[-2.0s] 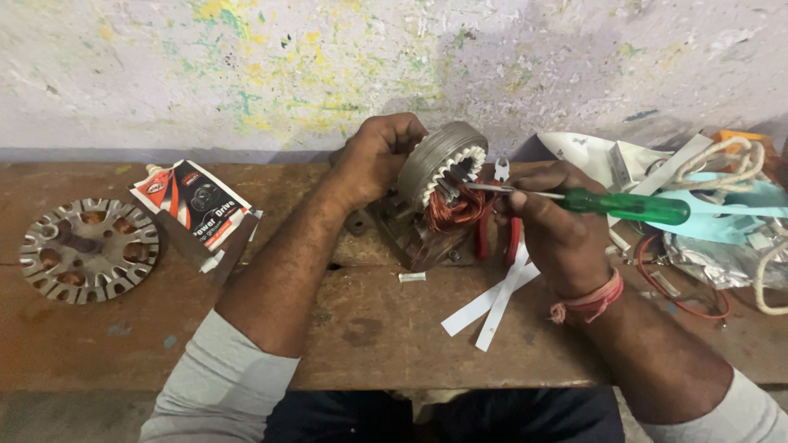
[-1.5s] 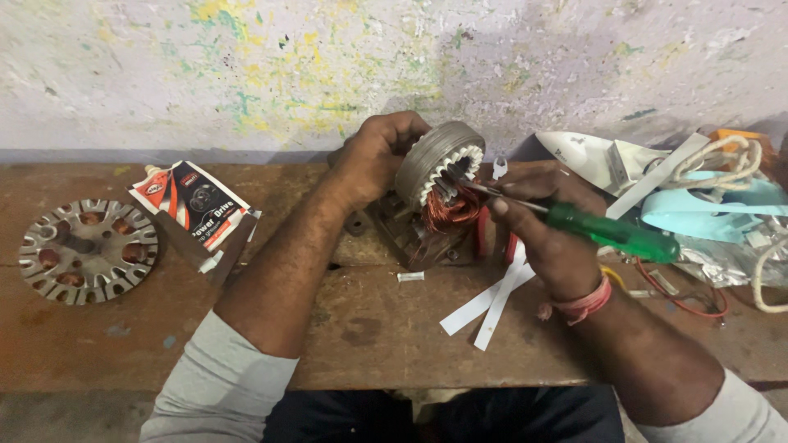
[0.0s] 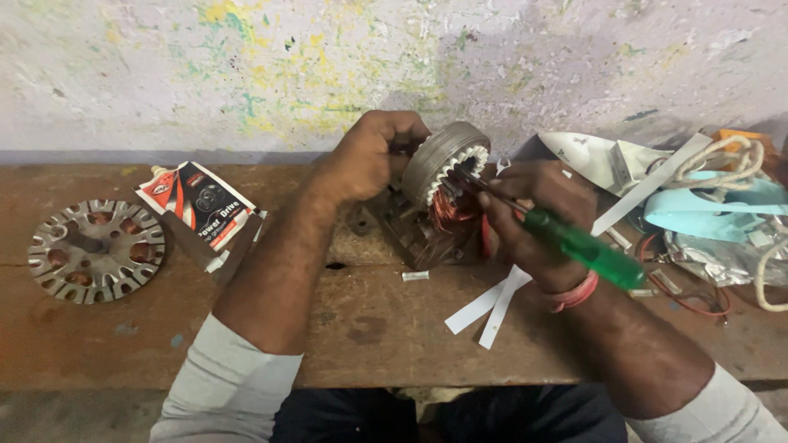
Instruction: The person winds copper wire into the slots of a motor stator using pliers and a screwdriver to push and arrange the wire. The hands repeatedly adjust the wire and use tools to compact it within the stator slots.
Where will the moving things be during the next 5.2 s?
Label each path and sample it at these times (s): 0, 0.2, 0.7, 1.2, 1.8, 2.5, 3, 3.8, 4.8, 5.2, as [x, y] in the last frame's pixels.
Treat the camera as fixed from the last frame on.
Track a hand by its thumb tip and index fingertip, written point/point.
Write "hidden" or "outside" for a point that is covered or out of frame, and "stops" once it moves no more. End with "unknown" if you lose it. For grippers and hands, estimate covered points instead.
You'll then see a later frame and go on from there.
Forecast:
green-handled screwdriver: [552, 229] [546, 232] [542, 255] [538, 256] [542, 258] [546, 257] [547, 250] [539, 192] [544, 195] [544, 195]
copper wire coil: [453, 209] [452, 211] [447, 211] [439, 211] [439, 215] [440, 215] [437, 214] [452, 209] [447, 211] [443, 210]
left hand: [407, 167]/[435, 148] [415, 170]/[436, 150] [414, 111]/[435, 111] [441, 148]/[444, 152] [408, 130]/[419, 141] [399, 128]/[406, 144] [431, 147]/[442, 145] [417, 142]/[423, 145] [430, 162]/[439, 154] [429, 163]/[427, 155]
right hand: [478, 192]/[493, 187] [475, 196]/[490, 186] [471, 208]/[479, 202] [470, 212]/[477, 203] [470, 215]/[480, 206] [471, 214]/[482, 204] [470, 216]/[479, 204] [540, 213]/[554, 203] [481, 248]/[455, 185] [472, 235]/[461, 189]

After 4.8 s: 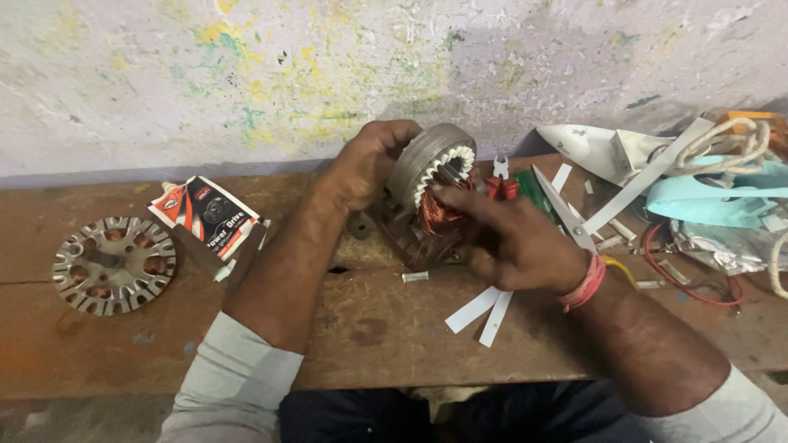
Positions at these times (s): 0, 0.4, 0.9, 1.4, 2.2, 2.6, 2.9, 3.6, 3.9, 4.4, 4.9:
left hand: [422, 163]/[431, 154] [423, 164]/[420, 156] [415, 166]/[415, 156] [420, 166]/[423, 151] [427, 166]/[436, 129] [434, 149]/[455, 141] [439, 166]/[456, 151] [442, 160]/[461, 156] [452, 177]/[460, 151] [448, 171]/[456, 158] [438, 148]/[458, 150]
right hand: [475, 246]/[442, 184] [466, 233]/[450, 188] [461, 234]/[457, 202] [471, 235]/[456, 166] [468, 228]/[458, 185] [470, 229]/[469, 190] [460, 236]/[462, 205] [471, 234]/[460, 211] [470, 238]/[460, 209] [492, 232]/[468, 207] [469, 237]/[458, 212]

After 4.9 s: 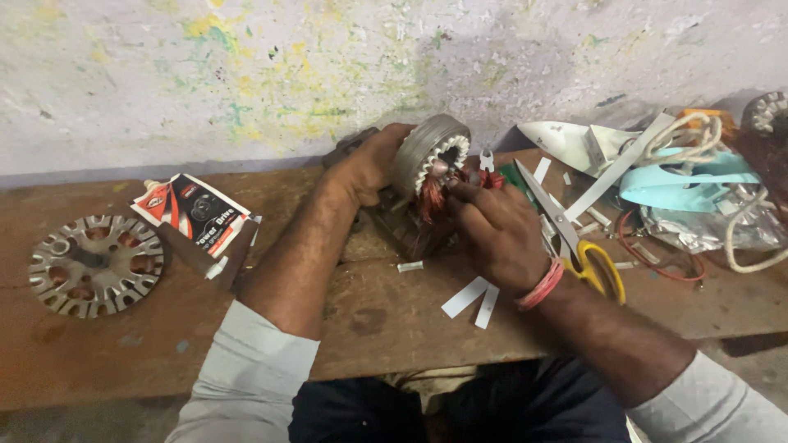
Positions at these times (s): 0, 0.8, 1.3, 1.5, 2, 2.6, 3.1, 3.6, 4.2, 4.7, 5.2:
left hand: [426, 141]/[444, 143] [430, 149]/[447, 151] [433, 160]/[443, 138] [439, 169]/[441, 142] [415, 152]/[435, 140] [415, 160]/[415, 145] [402, 156]/[409, 140] [415, 159]/[412, 148] [410, 162]/[422, 139] [408, 149]/[422, 135] [411, 159]/[416, 140]
right hand: [461, 223]/[451, 198] [463, 215]/[457, 203] [470, 226]/[458, 198] [472, 221]/[456, 194] [472, 213]/[449, 190] [471, 215]/[457, 197] [472, 210]/[451, 189] [473, 204]/[455, 189] [463, 214]/[449, 185] [452, 229]/[439, 176] [445, 230]/[431, 175]

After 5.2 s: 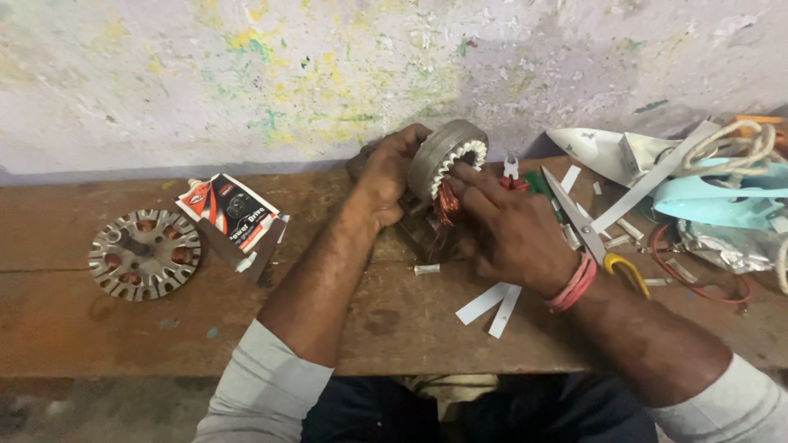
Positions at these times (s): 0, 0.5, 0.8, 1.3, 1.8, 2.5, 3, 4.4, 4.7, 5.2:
left hand: [433, 165]/[438, 147] [422, 159]/[430, 142] [423, 161]/[424, 148] [418, 152]/[422, 151] [436, 159]/[435, 151] [434, 162]/[455, 145] [428, 164]/[448, 146] [425, 153]/[448, 145] [422, 154]/[435, 142] [419, 153]/[433, 140]
right hand: [462, 238]/[449, 182] [483, 228]/[468, 199] [479, 230]/[467, 197] [467, 236]/[456, 188] [470, 234]/[470, 207] [471, 245]/[466, 206] [477, 227]/[469, 198] [485, 216]/[470, 203] [482, 217]/[471, 201] [478, 228]/[461, 198]

